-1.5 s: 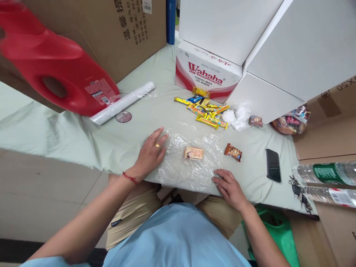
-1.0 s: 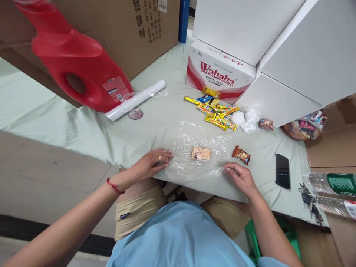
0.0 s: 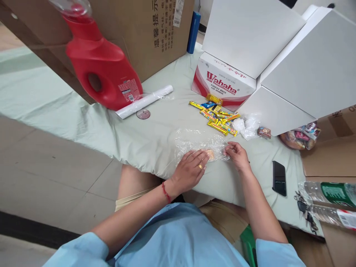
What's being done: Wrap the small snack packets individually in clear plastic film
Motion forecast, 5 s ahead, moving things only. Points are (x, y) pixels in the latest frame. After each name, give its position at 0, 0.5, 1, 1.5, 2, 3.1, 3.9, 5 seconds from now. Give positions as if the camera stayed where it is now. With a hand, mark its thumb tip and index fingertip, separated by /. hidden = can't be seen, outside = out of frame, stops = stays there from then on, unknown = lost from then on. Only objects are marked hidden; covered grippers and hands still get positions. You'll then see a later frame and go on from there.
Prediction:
beige snack packet: (209, 155) (207, 155) (207, 154) (203, 155) (204, 154) (204, 151) (189, 150) hidden
clear plastic film sheet: (201, 146) (203, 146) (204, 151) (203, 155) (203, 156) (208, 153) (188, 149) hidden
left hand: (202, 168)/(208, 159) (201, 163)/(207, 156) (201, 163)/(207, 156) (198, 164)/(206, 160) (185, 144)/(184, 143) (200, 163)/(202, 148) (190, 172)/(196, 166) (167, 160)/(173, 156)
right hand: (226, 147)/(228, 144) (217, 135)/(215, 130) (203, 135)/(202, 137) (209, 160)/(204, 163) (208, 164)/(196, 162) (217, 153)/(219, 147) (187, 147)/(188, 147) unknown

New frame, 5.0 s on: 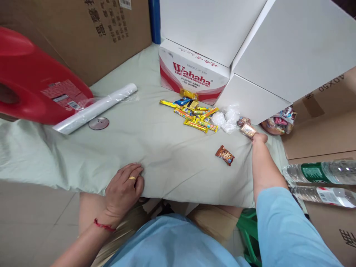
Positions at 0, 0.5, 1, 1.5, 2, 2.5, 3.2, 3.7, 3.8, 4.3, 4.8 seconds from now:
clear plastic film sheet: (229, 127) (229, 127) (229, 127) (230, 128) (217, 143) (177, 164) (185, 164) (186, 167) (190, 166) (182, 167) (182, 168)
left hand: (138, 175)/(144, 168) (138, 175)/(144, 169) (138, 175)/(144, 169) (138, 175)/(144, 169) (151, 171)/(155, 167) (180, 165)/(178, 167) (174, 159)/(172, 157) (183, 175)/(184, 163) (183, 174)/(186, 166) (177, 166)/(180, 165) (174, 169)/(176, 155)

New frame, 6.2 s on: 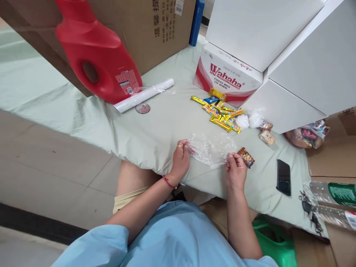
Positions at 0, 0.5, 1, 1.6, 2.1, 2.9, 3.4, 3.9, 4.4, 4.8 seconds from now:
clear plastic film sheet: (210, 150) (206, 153) (206, 153) (208, 153) (207, 154) (204, 161) (195, 159) (192, 166) (198, 152) (202, 153)
left hand: (187, 144)/(189, 143) (177, 156)/(179, 151) (193, 163)/(194, 163) (191, 160)/(191, 156) (185, 157)/(188, 157) (179, 159)/(183, 155) (199, 179)/(194, 174) (192, 172)/(187, 174) (169, 156)/(167, 162) (173, 158)/(181, 156)
right hand: (229, 154)/(230, 155) (233, 162)/(233, 163) (234, 162)/(231, 162) (236, 162)/(232, 167) (238, 162)/(236, 162) (235, 177)/(234, 177) (187, 202)/(178, 203) (210, 169)/(213, 159) (221, 166)/(221, 169) (222, 163)/(226, 169)

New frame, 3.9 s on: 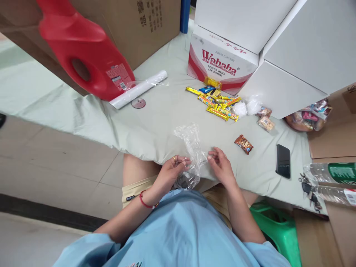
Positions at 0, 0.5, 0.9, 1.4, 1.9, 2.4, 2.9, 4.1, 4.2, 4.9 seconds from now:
clear plastic film sheet: (189, 154) (194, 141) (198, 142) stops
left hand: (189, 160)/(186, 163) (167, 147)/(165, 153) (170, 148)/(179, 146) (189, 145)/(193, 135) (189, 143)/(192, 132) (189, 143)/(192, 133) (186, 141)/(186, 129) (176, 133)/(174, 130) (172, 131)/(170, 129) (189, 139)/(195, 130)
right hand: (208, 157)/(210, 148) (217, 153)/(218, 156) (219, 150)/(224, 156) (221, 165)/(221, 154) (221, 166)/(224, 151) (224, 168)/(227, 153) (226, 164)/(226, 156) (179, 162)/(179, 147) (175, 171)/(173, 155) (185, 186)/(177, 171)

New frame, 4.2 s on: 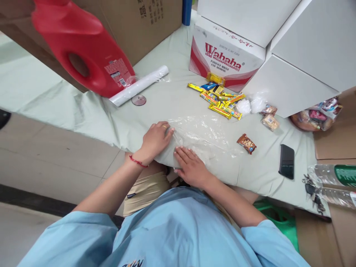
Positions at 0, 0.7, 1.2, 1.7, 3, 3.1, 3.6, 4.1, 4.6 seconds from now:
clear plastic film sheet: (200, 142) (201, 143) (199, 147) (199, 144) (198, 145) (198, 146) (198, 145) (194, 148) (195, 150)
yellow translucent snack packet: (215, 79) (215, 79) (215, 79) (215, 79) (199, 131) (198, 132) (214, 127) (197, 139) (195, 142)
left hand: (173, 129)/(171, 127) (190, 137)/(197, 128) (187, 133)/(190, 125) (182, 134)/(185, 122) (181, 134)/(185, 123) (182, 134)/(185, 123) (182, 134)/(185, 123) (178, 133)/(181, 121) (164, 150)/(173, 139)
right hand: (176, 169)/(173, 153) (185, 185)/(178, 170) (219, 165)/(211, 156) (230, 141)/(226, 140) (207, 133)/(205, 128) (204, 137)/(202, 127) (216, 136)/(216, 126) (207, 153)/(206, 140) (213, 174)/(207, 172)

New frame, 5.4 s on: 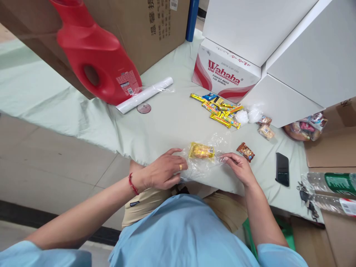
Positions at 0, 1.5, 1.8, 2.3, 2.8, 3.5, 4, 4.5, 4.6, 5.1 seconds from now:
clear plastic film sheet: (201, 157) (200, 148) (201, 148) (199, 148) (198, 147) (197, 148) (197, 149) (195, 150) (196, 150) (194, 147)
yellow translucent snack packet: (202, 151) (202, 151) (202, 151) (194, 150) (195, 150) (198, 154) (195, 152) stops
left hand: (181, 172)/(188, 174) (178, 148)/(177, 152) (174, 144)/(176, 149) (172, 142)/(175, 149) (170, 142)/(173, 145) (170, 142)/(173, 147) (171, 142)/(173, 145) (169, 142)/(170, 143) (169, 142)/(169, 142) (170, 150)/(170, 144)
right hand: (224, 158)/(220, 158) (225, 147)/(224, 149) (228, 143)/(226, 141) (205, 150)/(204, 149) (207, 151)/(205, 150) (207, 151)/(207, 154) (204, 151)/(204, 152) (212, 157)/(211, 154) (215, 156)/(214, 154) (220, 139)/(218, 138)

